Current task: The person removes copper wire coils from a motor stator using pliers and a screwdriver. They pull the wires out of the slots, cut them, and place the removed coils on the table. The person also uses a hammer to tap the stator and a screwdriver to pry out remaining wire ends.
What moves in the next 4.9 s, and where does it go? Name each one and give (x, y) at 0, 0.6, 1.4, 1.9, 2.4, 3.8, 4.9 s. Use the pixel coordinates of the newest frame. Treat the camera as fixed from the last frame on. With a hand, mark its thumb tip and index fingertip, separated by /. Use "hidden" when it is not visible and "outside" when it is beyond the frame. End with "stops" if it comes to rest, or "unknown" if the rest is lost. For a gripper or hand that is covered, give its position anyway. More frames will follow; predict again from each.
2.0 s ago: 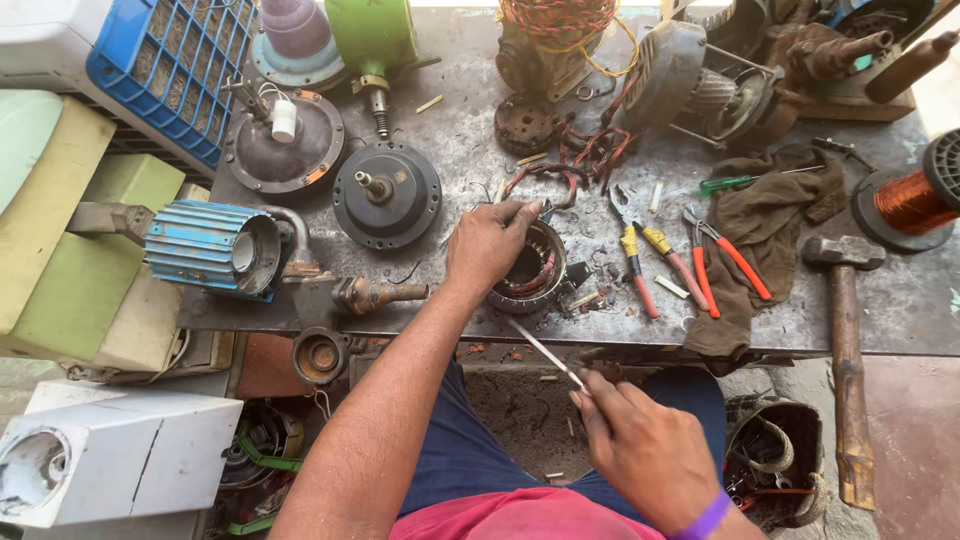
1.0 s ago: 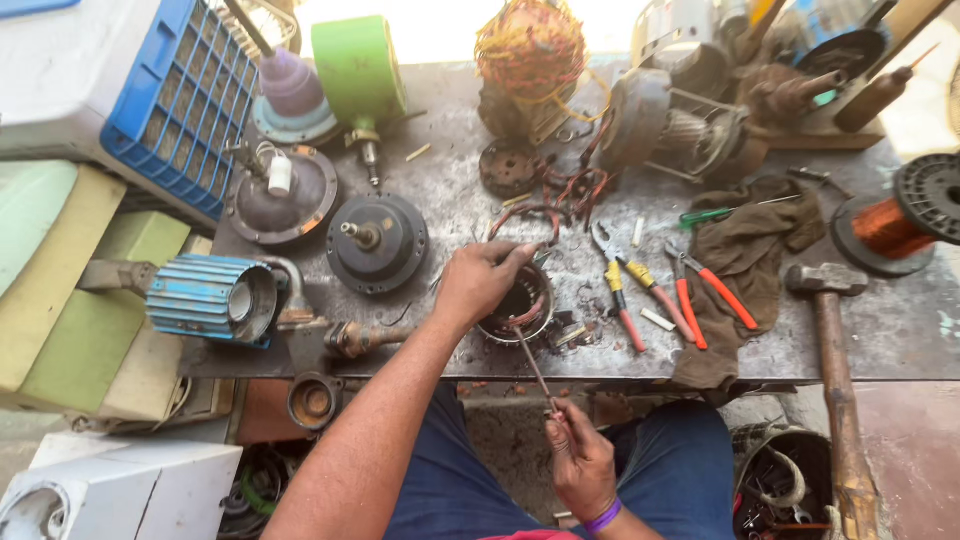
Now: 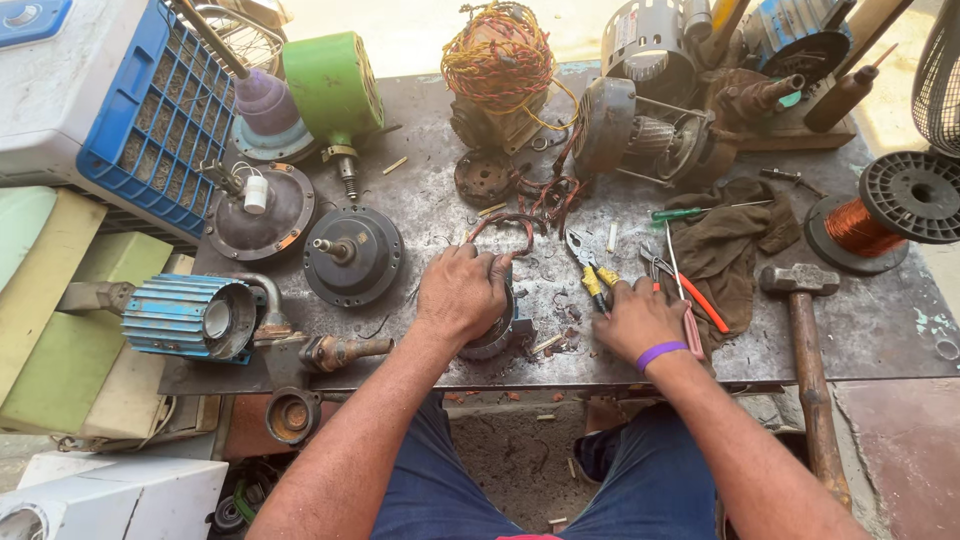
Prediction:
blue finned motor stator: (487, 320) (477, 316) (472, 318) (496, 316) (511, 316) (517, 313) (531, 314)
pliers with yellow-taped red handles: (597, 280) (559, 351) (490, 341) (492, 355) (498, 356) (491, 332) (563, 370)
copper wire coil bundle: hidden hidden (474, 307) (474, 307) (492, 324) (518, 321) (555, 350)
left hand: (506, 258)/(488, 272) (513, 284)/(484, 255) (481, 274)/(470, 257) (496, 254)/(490, 255) (513, 251)/(507, 251) (522, 250)/(516, 252) (530, 249)/(531, 252)
right hand: (599, 318)/(622, 298) (624, 415)/(567, 378) (580, 409)/(548, 379) (566, 421)/(559, 411) (567, 425)/(570, 410) (605, 410)/(563, 388) (632, 441)/(631, 396)

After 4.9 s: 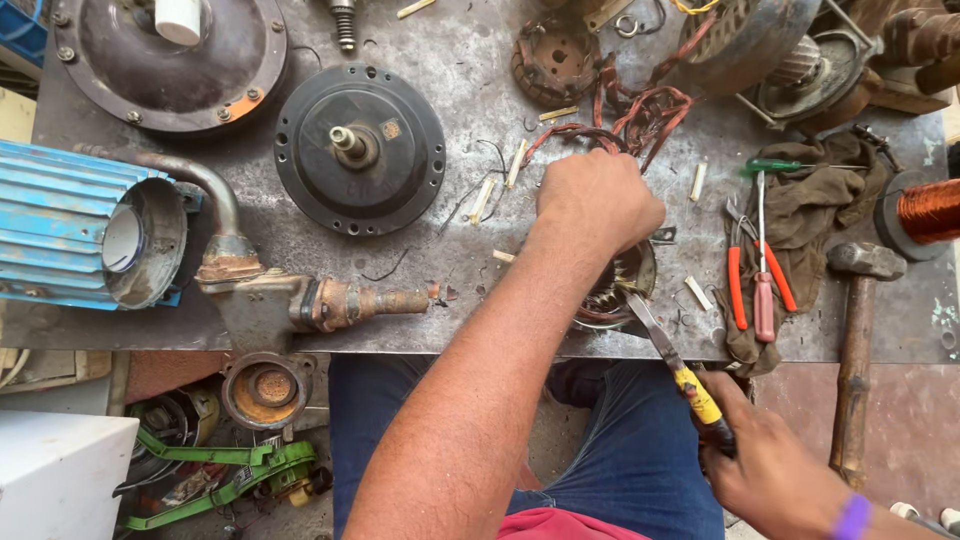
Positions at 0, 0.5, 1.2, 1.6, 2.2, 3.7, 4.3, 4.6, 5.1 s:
blue finned motor stator: (609, 283) (584, 280) (574, 277) (576, 281) (579, 283) (573, 263) (583, 285) (576, 256) (598, 278)
pliers with yellow-taped red handles: (690, 387) (680, 368) (684, 378) (702, 385) (745, 329) (702, 345) (706, 384) (714, 350) (710, 353)
copper wire coil bundle: (605, 315) (571, 315) (589, 304) (589, 304) (595, 265) (588, 248) (590, 248) (607, 271) (659, 233)
left hand: (632, 201)/(615, 197) (606, 191)/(581, 188) (604, 192)/(572, 192) (608, 194)/(573, 200) (611, 201)/(574, 212) (540, 238)/(530, 231) (649, 229)/(570, 216) (599, 194)/(534, 213) (631, 210)/(554, 221)
right hand: (707, 440)/(700, 385) (691, 390)/(739, 358) (765, 458)/(681, 413) (779, 445)/(706, 404) (831, 424)/(796, 405) (727, 413)/(717, 350) (739, 465)/(731, 387) (753, 443)/(742, 359) (762, 396)/(777, 389)

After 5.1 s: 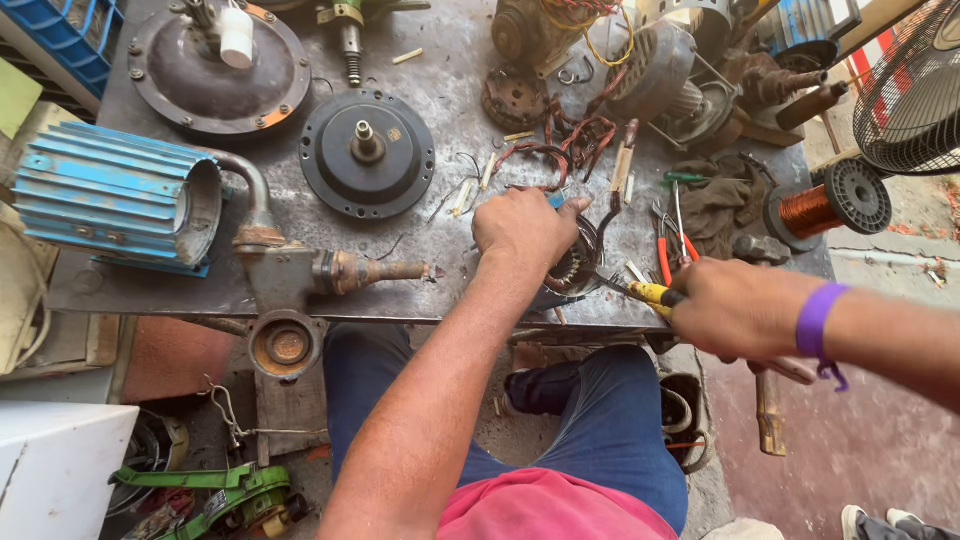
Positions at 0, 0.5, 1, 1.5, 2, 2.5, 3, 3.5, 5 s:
blue finned motor stator: (564, 260) (558, 255) (553, 253) (552, 259) (558, 256) (551, 250) (552, 255) (556, 250) (601, 253)
pliers with yellow-taped red handles: (650, 295) (654, 332) (620, 340) (659, 323) (655, 331) (642, 326) (641, 309) (681, 311) (625, 471)
copper wire coil bundle: (605, 225) (634, 250) (628, 274) (612, 252) (628, 268) (604, 263) (603, 254) (651, 225) (513, 412)
left hand: (582, 203)/(527, 222) (578, 198)/(520, 219) (574, 203)/(506, 226) (576, 203)/(508, 224) (579, 198)/(516, 221) (567, 198)/(503, 225) (569, 199)/(504, 226) (576, 195)/(512, 212) (585, 491)/(565, 482)
right hand: (687, 315)/(699, 317) (679, 372)/(670, 376) (641, 379)/(623, 346) (697, 376)/(662, 314) (701, 373)/(684, 370) (681, 377)/(640, 325) (670, 366)/(660, 324) (674, 374)/(671, 360) (656, 509)/(616, 483)

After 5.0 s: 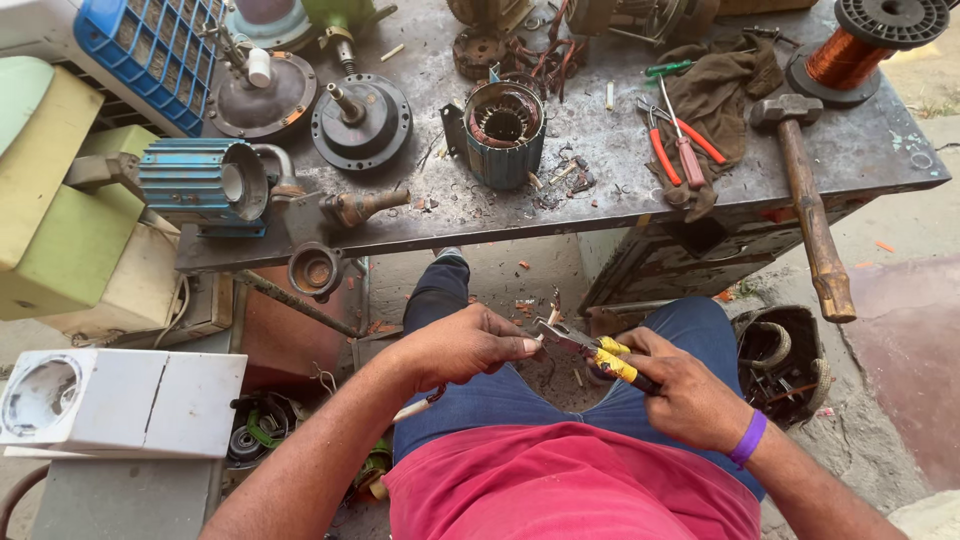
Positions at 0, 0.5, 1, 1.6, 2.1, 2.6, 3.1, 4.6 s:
pliers with yellow-taped red handles: (610, 355) (572, 362) (590, 345) (567, 363) (586, 334) (584, 367) (573, 348) (597, 206)
copper wire coil bundle: (518, 333) (476, 351) (486, 333) (446, 354) (494, 320) (443, 288) (459, 261) (432, 308)
left hand: (535, 350)/(533, 359) (517, 341)/(513, 324) (528, 353)/(529, 334) (492, 351)/(485, 345) (516, 333)/(523, 320) (396, 238)/(425, 232) (424, 225)/(454, 209) (394, 276)/(428, 271)
right hand: (654, 393)/(600, 366) (594, 417)/(580, 411) (614, 385)/(594, 381) (600, 406)/(581, 383) (590, 383)/(592, 339) (614, 455)/(563, 411) (580, 407)/(566, 395) (504, 334)/(493, 331)

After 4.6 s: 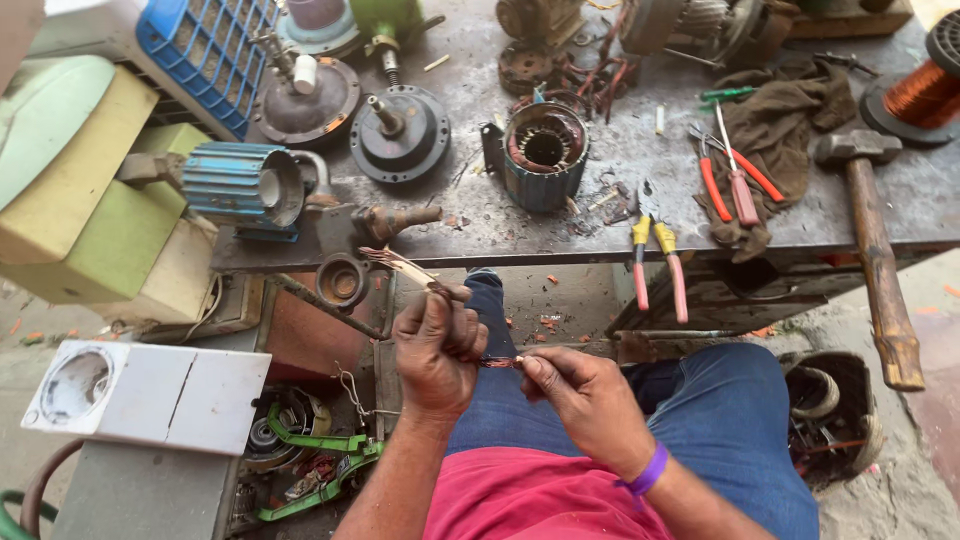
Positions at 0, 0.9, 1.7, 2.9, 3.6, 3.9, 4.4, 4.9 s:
blue finned motor stator: (543, 154) (543, 154) (543, 154) (543, 154) (553, 192) (545, 189) (551, 183) (560, 188)
pink-handled screwdriver: (734, 170) (734, 170) (734, 170) (734, 170) (759, 202) (681, 209) (663, 172) (694, 219)
copper wire coil bundle: (462, 327) (533, 408) (519, 325) (538, 110) stops
copper wire coil bundle: hidden hidden hidden (550, 160) (550, 160) (550, 160) (550, 160) (567, 195)
left hand: (427, 298)/(462, 295) (536, 358)/(547, 395) (504, 285)/(530, 309) (574, 183)/(509, 127) (539, 228)/(575, 136) (535, 132)/(523, 117) (532, 124)/(534, 135) (550, 124)/(551, 138)
right hand: (537, 365)/(525, 359) (583, 321)/(560, 325) (563, 393)/(560, 366) (634, 148)/(650, 116) (754, 196)/(764, 174) (665, 185)/(673, 167) (634, 158)/(634, 140) (685, 202)/(686, 194)

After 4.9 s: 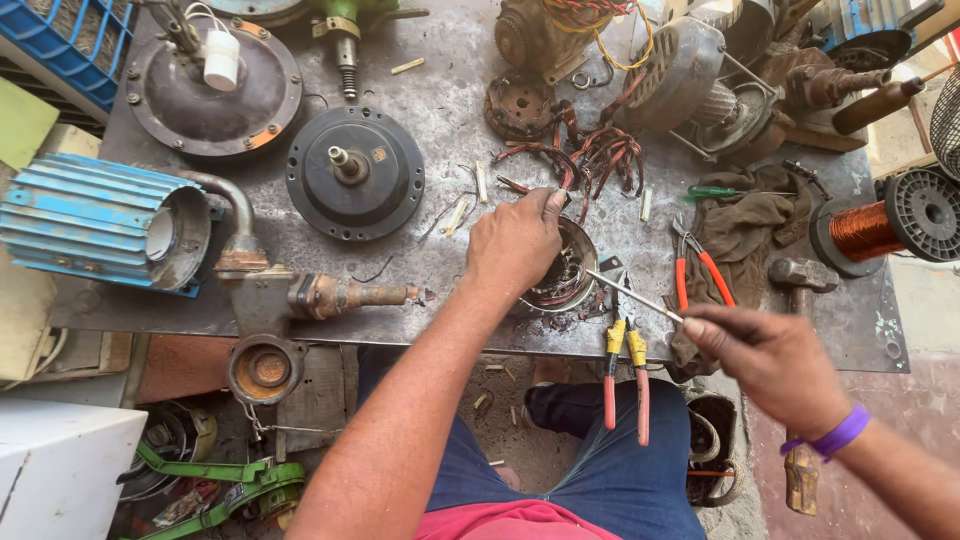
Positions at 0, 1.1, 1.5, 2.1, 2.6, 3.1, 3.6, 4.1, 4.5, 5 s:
blue finned motor stator: (555, 267) (552, 261) (545, 272) (534, 296) (539, 297) (547, 294) (543, 302) (553, 279) stops
pink-handled screwdriver: (678, 320) (642, 226) stops
pliers with yellow-taped red handles: (626, 342) (626, 342) (641, 353) (625, 355) (631, 363) (627, 373) (616, 326) (640, 376) (629, 368) (622, 370)
copper wire coil bundle: (567, 287) hidden hidden (546, 306) (546, 306) (545, 322) (518, 321) (555, 293) (558, 291) (587, 292)
left hand: (561, 196)/(551, 199) (573, 299)/(548, 194) (557, 303)/(546, 209) (591, 242)/(562, 245) (596, 245)/(567, 250) (580, 218)/(543, 249) (576, 226)/(549, 254) (564, 198)/(518, 236) (570, 198)/(521, 225) (568, 202)/(523, 237)
right hand: (693, 333)/(688, 312) (602, 366)/(645, 325) (643, 412)/(634, 380) (678, 416)/(623, 393) (682, 438)/(634, 400) (654, 425)/(626, 364) (649, 337)/(654, 330) (662, 447)/(650, 365) (664, 443)/(649, 365) (626, 397)/(613, 404)

